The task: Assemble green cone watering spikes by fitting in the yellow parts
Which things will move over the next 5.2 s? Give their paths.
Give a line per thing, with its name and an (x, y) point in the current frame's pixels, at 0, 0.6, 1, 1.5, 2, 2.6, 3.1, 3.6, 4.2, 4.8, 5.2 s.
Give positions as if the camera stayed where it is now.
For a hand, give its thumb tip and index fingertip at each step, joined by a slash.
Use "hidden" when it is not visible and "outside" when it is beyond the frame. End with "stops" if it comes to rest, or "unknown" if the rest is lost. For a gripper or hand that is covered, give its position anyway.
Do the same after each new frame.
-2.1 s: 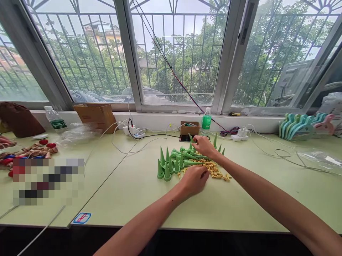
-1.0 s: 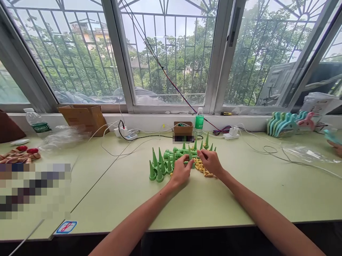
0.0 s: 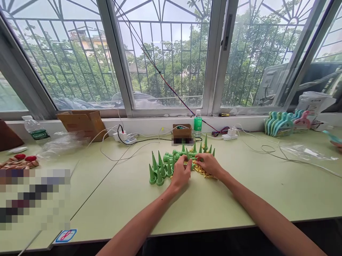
right hand: (197, 162)/(194, 159) (197, 162)/(194, 158) (196, 162)/(194, 159) (197, 162)/(196, 160) (198, 160)/(197, 159) (195, 159)/(194, 158) (193, 161)/(190, 161) (192, 160)/(187, 159) (192, 161)/(188, 161) stops

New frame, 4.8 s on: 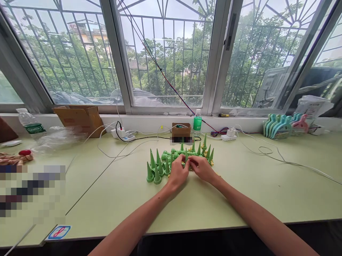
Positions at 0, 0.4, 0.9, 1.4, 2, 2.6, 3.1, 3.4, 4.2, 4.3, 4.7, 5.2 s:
right hand: (191, 161)/(187, 164) (190, 162)/(185, 162) (190, 160)/(187, 162) (192, 156)/(191, 161) (191, 157)/(193, 164) stops

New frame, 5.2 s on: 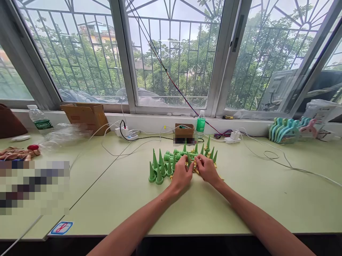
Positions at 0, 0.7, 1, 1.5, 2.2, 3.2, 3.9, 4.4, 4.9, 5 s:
green cone watering spike: (189, 160) (187, 159) (189, 159) (190, 160) (194, 166) (193, 159) (190, 161) (190, 160) (192, 161) (193, 161)
left hand: (194, 162)/(191, 165) (192, 160)/(190, 161) (193, 163)/(192, 161) (192, 164)/(193, 160) (193, 160)/(190, 159) (194, 164)/(192, 159) (187, 156)/(190, 170) (192, 162)/(190, 167) (194, 166)/(195, 161) (193, 165)/(196, 160)

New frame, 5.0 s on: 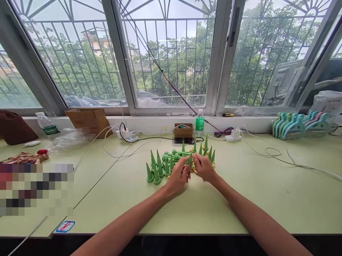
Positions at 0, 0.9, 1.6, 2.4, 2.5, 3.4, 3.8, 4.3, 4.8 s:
green cone watering spike: (190, 161) (188, 159) (194, 170) (189, 159) (188, 159) (191, 160) (191, 161) (191, 160) (189, 157)
left hand: (190, 166)/(193, 159) (185, 155)/(190, 168) (193, 163)/(189, 166) (185, 153)/(191, 172) (183, 153)/(192, 173) (187, 155)/(195, 171) (188, 156)/(193, 168) (193, 161)/(192, 168) (196, 165)/(193, 166)

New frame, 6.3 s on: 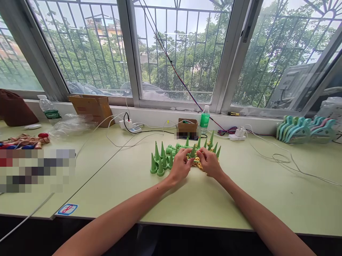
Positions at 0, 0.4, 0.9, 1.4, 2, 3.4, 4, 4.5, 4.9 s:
green cone watering spike: (193, 153) (194, 153) (193, 153) (192, 155) (195, 161) stops
left hand: (195, 157)/(196, 152) (194, 158)/(197, 152) (194, 157)/(196, 151) (191, 149)/(191, 153) (194, 152)/(192, 151) (194, 153)/(191, 149) (194, 153)/(192, 149) (195, 154)/(193, 149) (197, 156)/(195, 151)

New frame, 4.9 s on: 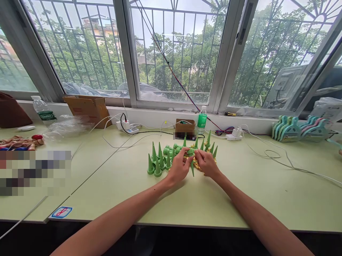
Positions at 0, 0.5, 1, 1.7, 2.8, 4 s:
green cone watering spike: (192, 164) (193, 164) (189, 155) (191, 152) stops
left hand: (194, 156)/(192, 151) (195, 158)/(194, 154) (192, 156)/(190, 150) (186, 148)/(191, 165) (194, 154)/(195, 153) (193, 155)/(191, 145)

